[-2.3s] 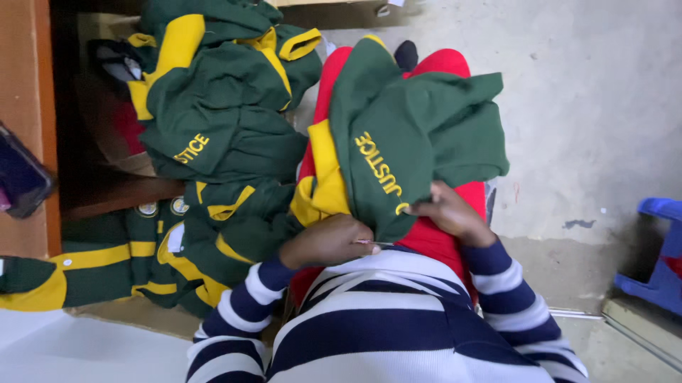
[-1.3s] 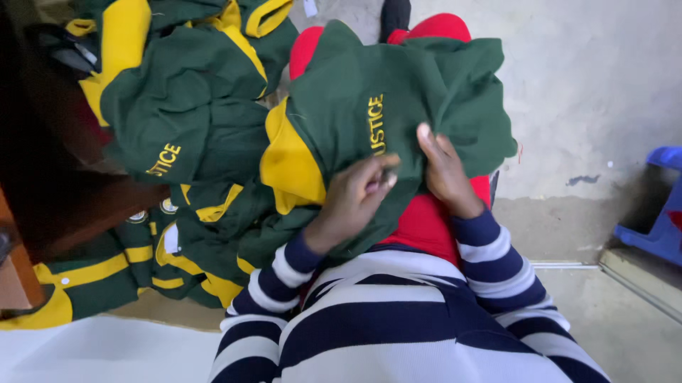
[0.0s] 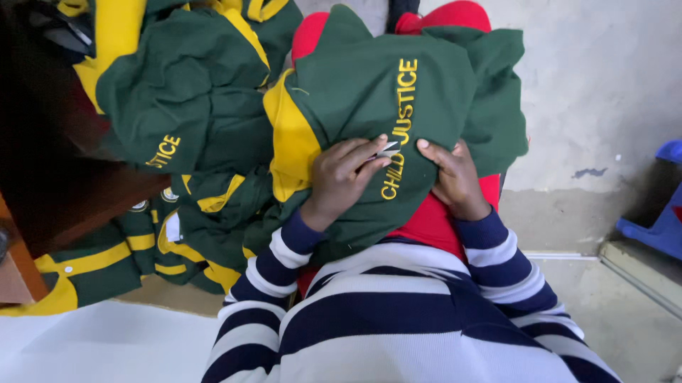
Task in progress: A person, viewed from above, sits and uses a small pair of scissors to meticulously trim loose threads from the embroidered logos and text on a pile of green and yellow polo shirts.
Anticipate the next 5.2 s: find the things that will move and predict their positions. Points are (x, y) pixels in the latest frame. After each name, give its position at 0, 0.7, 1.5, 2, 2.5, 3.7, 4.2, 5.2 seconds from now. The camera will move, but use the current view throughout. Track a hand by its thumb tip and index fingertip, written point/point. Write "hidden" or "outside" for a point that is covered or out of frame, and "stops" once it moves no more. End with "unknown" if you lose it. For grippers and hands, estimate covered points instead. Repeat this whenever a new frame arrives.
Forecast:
left hand: (389, 168)/(387, 148) (389, 166)/(392, 154) (392, 163)/(391, 143) (394, 162)/(393, 142) (398, 164)/(393, 143) (395, 161)/(389, 142) (394, 158)/(391, 143) (392, 154)/(392, 135)
right hand: (425, 147)/(420, 137) (420, 149)/(419, 137) (413, 161)/(416, 136) (415, 167)/(418, 138) (408, 170)/(414, 143) (413, 162)/(416, 138) (412, 165)/(416, 139) (427, 183)/(417, 147)

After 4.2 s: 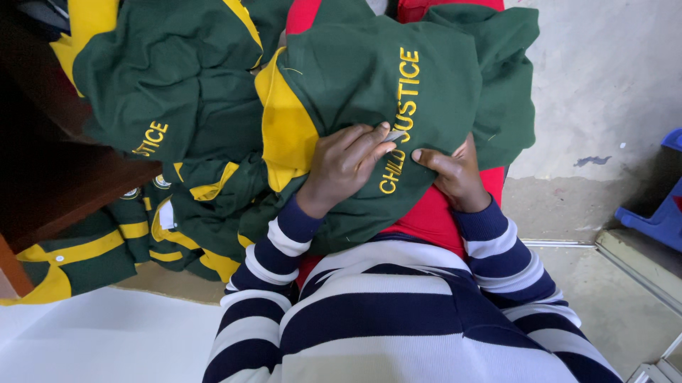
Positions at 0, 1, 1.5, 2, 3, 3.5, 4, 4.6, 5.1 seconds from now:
small thread scissors: (391, 136) (387, 132) (389, 129) (389, 128) (407, 179) (390, 130) stops
left hand: (395, 149)/(393, 134) (394, 146)/(394, 125) (395, 145)/(394, 124) (395, 141)/(396, 127) (413, 191)/(420, 173) (399, 147)/(398, 114) (396, 146)/(398, 114) (397, 144)/(398, 114) (395, 140)/(397, 116)
right hand: (414, 157)/(419, 129) (429, 175)/(419, 137) (422, 177)/(419, 143) (419, 178)/(416, 153) (426, 133)/(428, 102) (432, 141)/(430, 107) (431, 144)/(429, 110) (430, 148)/(427, 116) (434, 150)/(431, 118)

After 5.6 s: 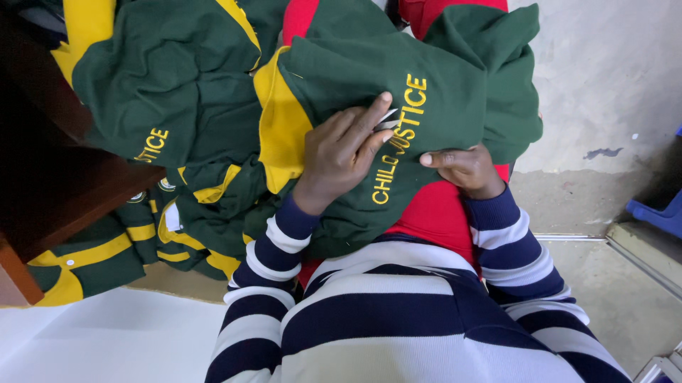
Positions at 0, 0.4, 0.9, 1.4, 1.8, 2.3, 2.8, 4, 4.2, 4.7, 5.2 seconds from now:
small thread scissors: (385, 120) (391, 121) (388, 124) (388, 125) (387, 125) (387, 124) (396, 116) (392, 120) (394, 118) (394, 118) (406, 128)
left hand: (395, 136)/(395, 107) (394, 138)/(397, 111) (390, 139)/(398, 114) (389, 139)/(397, 119) (386, 135)/(391, 123) (386, 133)/(391, 118) (401, 129)/(404, 104) (392, 135)/(398, 111) (396, 132)/(399, 112) (392, 130)/(394, 112) (412, 142)/(414, 121)
right hand: (430, 166)/(423, 149) (424, 167)/(424, 165) (428, 165)/(424, 156) (431, 172)/(426, 153) (415, 168)/(411, 157) (419, 168)/(414, 152) (422, 151)/(425, 127) (419, 153)/(421, 131) (417, 155)/(419, 133) (418, 155)/(418, 132) (445, 129)/(435, 94)

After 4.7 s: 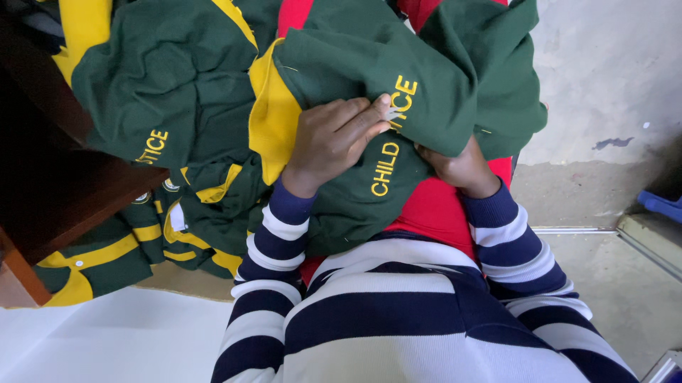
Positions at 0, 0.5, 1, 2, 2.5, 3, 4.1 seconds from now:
green and yellow polo shirt: (396, 106) (398, 105) (400, 106) (400, 102) (401, 91) (424, 127) (462, 105)
small thread scissors: (390, 115) (403, 125) (404, 114) (407, 114) (239, 132) (473, 264) (380, 174)
left hand: (389, 127)/(391, 109) (409, 139)/(411, 117) (409, 132)/(413, 104) (410, 131)/(412, 106) (239, 136)/(249, 111) (480, 254)/(497, 255) (403, 176)/(415, 147)
right hand: (419, 151)/(418, 128) (444, 124)/(434, 89) (430, 143)/(438, 116) (427, 142)/(435, 117) (483, 61)/(491, 29) (444, 156)/(425, 111) (493, 129)/(493, 107)

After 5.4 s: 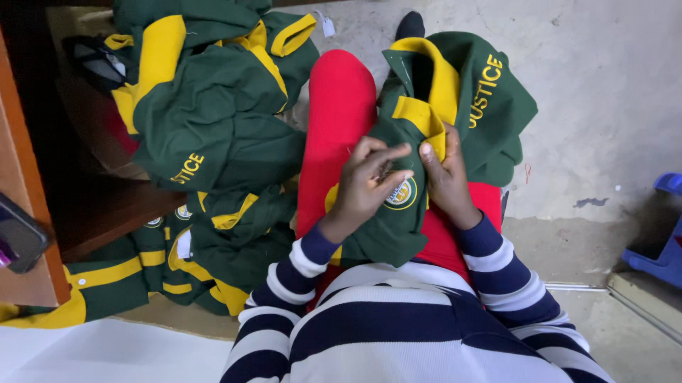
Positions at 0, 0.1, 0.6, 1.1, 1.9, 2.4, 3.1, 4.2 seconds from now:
small thread scissors: (380, 172) (378, 174) (371, 181) (378, 150) (396, 170) (374, 178) (431, 258) (385, 177)
left hand: (408, 178)/(403, 154) (407, 171)/(406, 166) (401, 182)/(399, 179) (383, 173)/(374, 140) (392, 185)/(395, 167) (401, 205)/(379, 168) (430, 268)/(440, 251) (401, 189)/(404, 199)
right hand: (435, 145)/(442, 125) (434, 150)/(445, 128) (400, 181)/(388, 176) (414, 162)/(411, 164) (423, 167)/(420, 171) (475, 157)/(498, 156) (424, 188)/(424, 169) (419, 184)/(422, 156)

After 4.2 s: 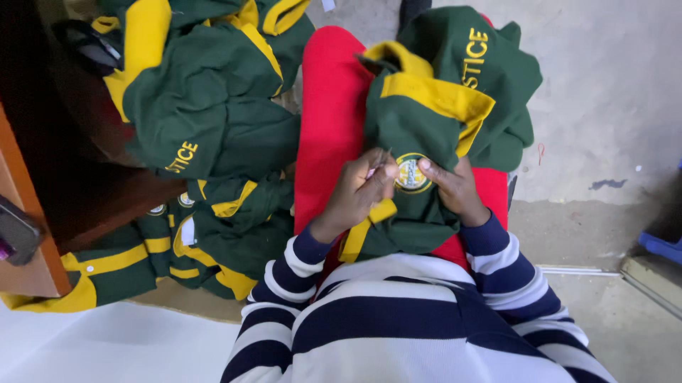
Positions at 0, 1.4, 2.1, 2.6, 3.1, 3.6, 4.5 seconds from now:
small thread scissors: (380, 163) (366, 180) (379, 172) (388, 166) (380, 148) (389, 156) (404, 169)
left hand: (397, 175)/(400, 186) (391, 181)/(402, 180) (343, 178)/(350, 183) (404, 174)/(394, 140) (400, 161)/(405, 170) (314, 145)/(314, 145) (405, 186)/(401, 164)
right hand: (419, 169)/(422, 139) (439, 148)/(443, 136) (432, 157)/(438, 153) (436, 148)/(433, 138) (430, 155)/(429, 145) (454, 143)/(454, 127) (463, 148)/(459, 138)

